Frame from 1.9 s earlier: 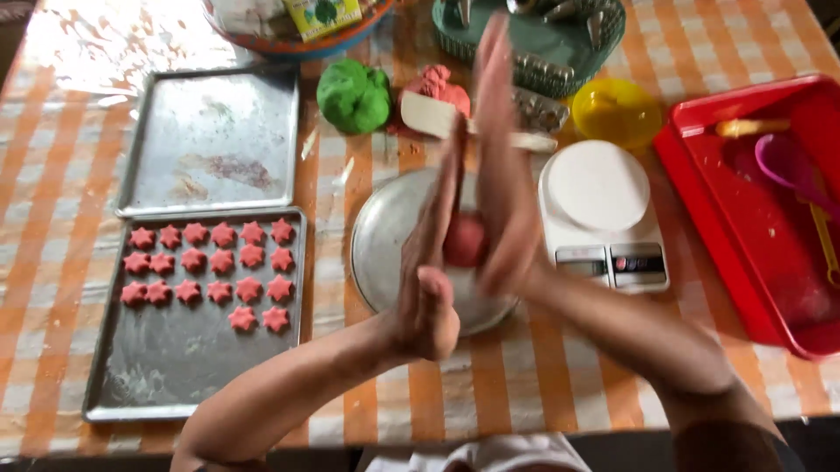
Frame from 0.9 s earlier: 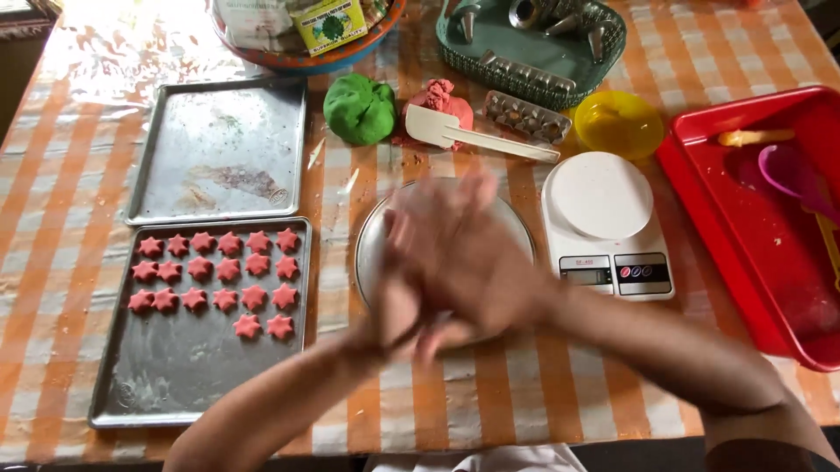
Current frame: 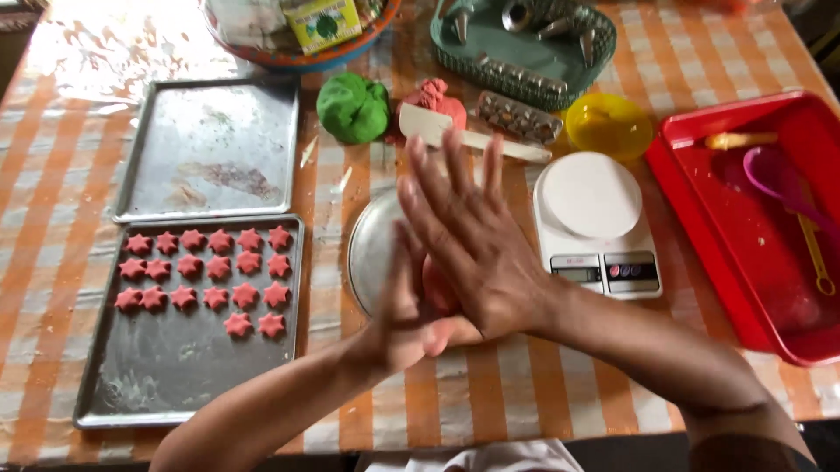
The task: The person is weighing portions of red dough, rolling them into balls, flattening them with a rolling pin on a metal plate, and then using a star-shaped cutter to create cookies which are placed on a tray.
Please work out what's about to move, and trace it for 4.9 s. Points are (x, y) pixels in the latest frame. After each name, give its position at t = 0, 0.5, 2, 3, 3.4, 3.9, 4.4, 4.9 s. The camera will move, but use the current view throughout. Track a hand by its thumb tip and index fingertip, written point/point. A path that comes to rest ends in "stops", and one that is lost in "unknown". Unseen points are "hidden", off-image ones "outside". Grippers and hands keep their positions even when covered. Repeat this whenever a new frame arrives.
small red dough portion: (438, 283) hidden hidden (454, 284) (464, 289) (451, 280) (455, 271) (460, 261)
left hand: (444, 262)/(463, 193) (385, 235)/(473, 190) (422, 328)/(446, 210) (411, 271)/(428, 157) (405, 262)/(471, 180) (415, 250)/(426, 154) (416, 250)/(472, 195) (424, 249)/(453, 171)
right hand: (434, 354)/(411, 186) (430, 381)/(385, 227) (423, 372)/(400, 221) (494, 378)/(455, 194) (507, 385)/(471, 177) (465, 408)/(407, 281) (430, 424)/(382, 297) (489, 270)/(483, 140)

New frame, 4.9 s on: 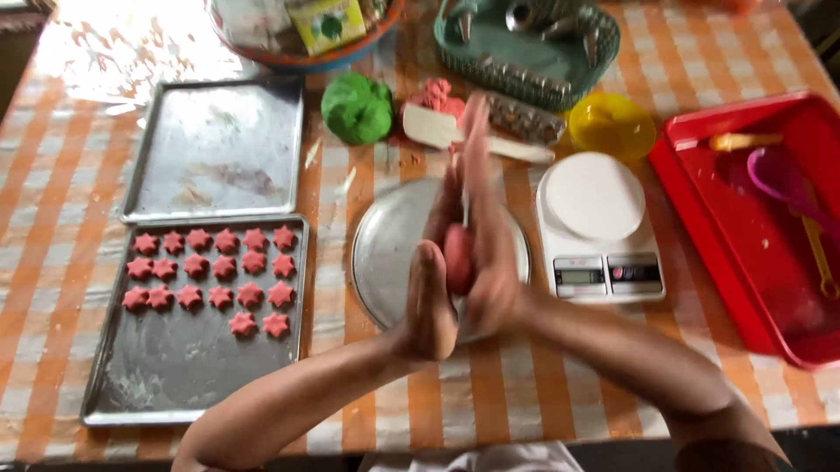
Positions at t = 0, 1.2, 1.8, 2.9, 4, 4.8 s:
small red dough portion: (458, 258) (437, 256) (455, 236) (437, 250) (438, 245) (449, 245)
left hand: (422, 246)/(452, 168) (393, 218)/(423, 142) (417, 253)/(431, 160) (461, 240)/(459, 248) (438, 273)/(421, 211) (466, 287)/(445, 219)
right hand: (487, 267)/(480, 136) (486, 288)/(459, 134) (501, 215)/(486, 99) (430, 289)/(418, 214) (447, 278)/(429, 215) (438, 275)/(428, 202)

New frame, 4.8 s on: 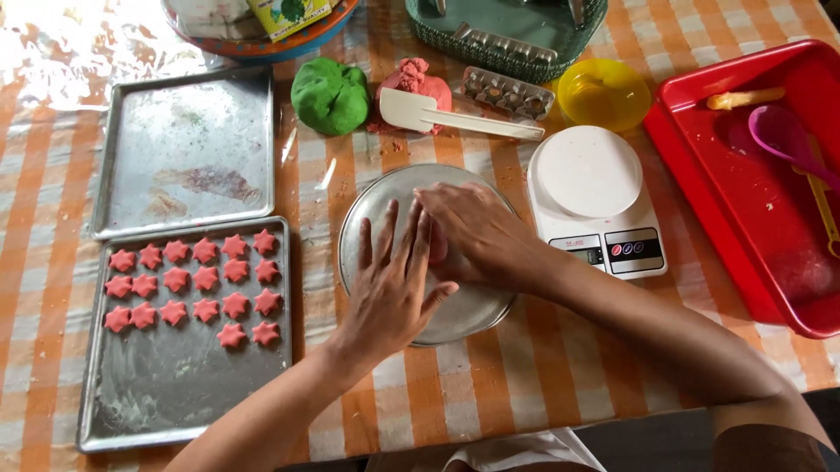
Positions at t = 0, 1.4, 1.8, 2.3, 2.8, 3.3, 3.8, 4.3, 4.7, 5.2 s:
white spatula: (461, 121) (485, 228) (486, 239) (487, 238) (477, 257) (474, 253) (490, 248) (477, 254) (475, 253) (467, 142)
left hand: (459, 284)/(431, 214) (459, 322)/(461, 297) (457, 319)/(460, 299) (458, 320)/(461, 298) (458, 321)/(461, 300) (459, 320)/(462, 298) stops
right hand: (429, 273)/(412, 197) (513, 251)/(482, 232) (514, 257)/(485, 245) (511, 259)/(481, 244) (493, 275)/(472, 259) (501, 271)/(476, 257) (513, 270)/(487, 249) (494, 276)/(475, 258) (491, 276)/(475, 259) (479, 158)/(471, 145)

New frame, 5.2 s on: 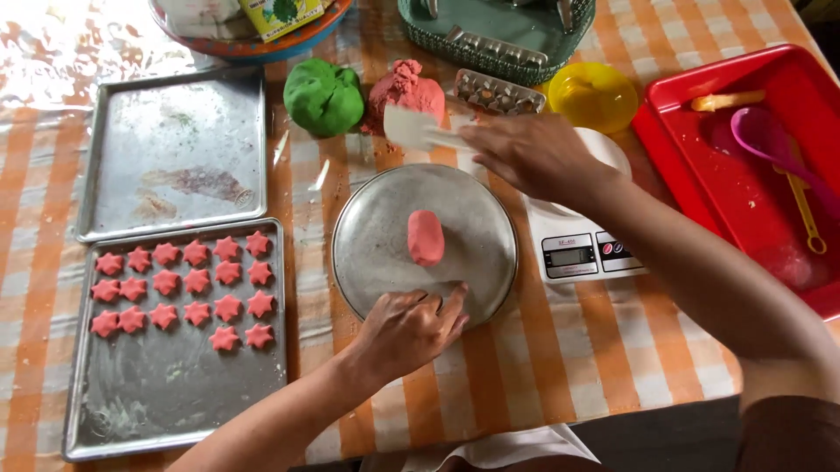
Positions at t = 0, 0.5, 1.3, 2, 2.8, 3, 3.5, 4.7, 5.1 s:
metal rolling pin: hidden hidden (742, 227) (446, 228) (432, 232) (430, 233) (431, 235) (431, 245) (432, 242)
left hand: (457, 318)/(462, 291) (463, 316)/(464, 285) (464, 317)/(463, 283) (386, 243)/(391, 209) (367, 247)/(363, 220) (379, 254)/(370, 226) (384, 257)/(369, 232) (415, 276)/(377, 223) (400, 271)/(378, 219)
right hand: (476, 157)/(468, 144) (698, 147)/(687, 158) (720, 186)/(715, 204) (456, 233)/(452, 213) (498, 227)/(486, 203) (492, 227)/(487, 203) (497, 226)/(483, 207) (450, 267)/(472, 201) (467, 256)/(461, 192)

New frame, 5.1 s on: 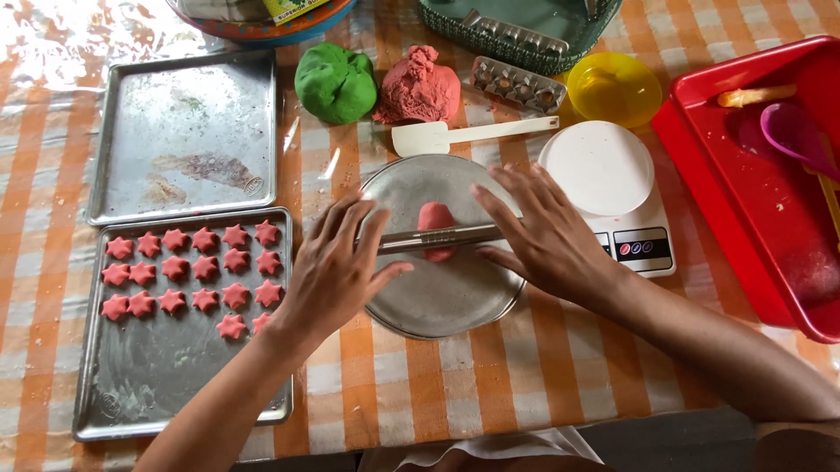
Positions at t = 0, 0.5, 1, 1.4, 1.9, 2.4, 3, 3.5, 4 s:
metal rolling pin: (442, 237) (442, 232) (443, 230) (441, 220) (440, 218) (440, 216) (439, 208) (439, 201) (439, 210)
left hand: (409, 266)/(388, 212) (384, 245)/(379, 237) (387, 246)/(385, 235) (389, 239)/(384, 215) (393, 237)/(387, 210) (389, 234)/(382, 221) (377, 229)/(380, 213) (364, 225)/(378, 191) (386, 230)/(383, 201)
right hand: (478, 253)/(474, 186) (490, 231)/(488, 218) (495, 227)/(492, 213) (492, 219)/(485, 203) (486, 220)/(481, 201) (491, 211)/(490, 206) (491, 206)/(490, 197) (499, 197)/(485, 182) (491, 212)/(481, 201)

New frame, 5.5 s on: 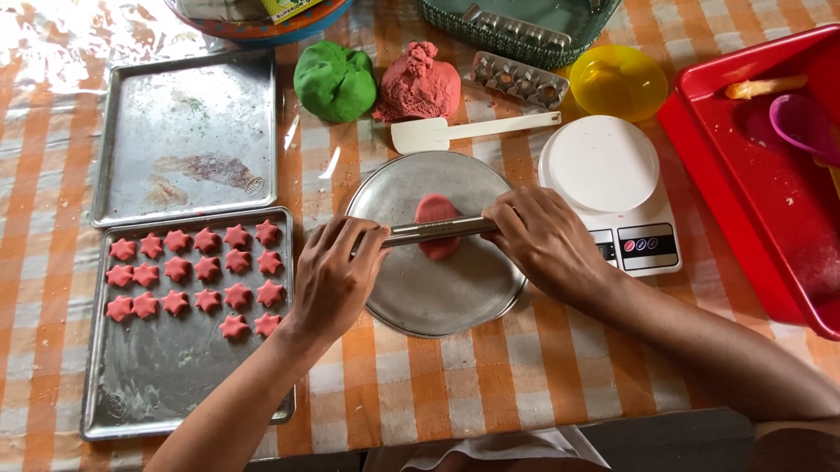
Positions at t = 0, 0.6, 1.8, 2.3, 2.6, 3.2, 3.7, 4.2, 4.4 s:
metal rolling pin: (440, 229) (440, 233) (440, 250) (440, 234) (441, 233) (438, 224) (437, 215) (436, 209) (436, 203)
left hand: (386, 247)/(385, 229) (394, 250)/(387, 233) (393, 264)/(389, 257) (398, 247)/(389, 225) (393, 248)/(388, 242) (386, 239)/(380, 234) (381, 235)/(380, 228) (369, 228)/(378, 214) (361, 227)/(376, 215)
right hand: (490, 233)/(492, 214) (485, 237)/(489, 216) (498, 254)/(502, 243) (483, 238)/(482, 212) (488, 235)/(487, 225) (491, 224)/(492, 215) (496, 216)/(491, 208) (501, 204)/(496, 193) (496, 201)/(495, 192)

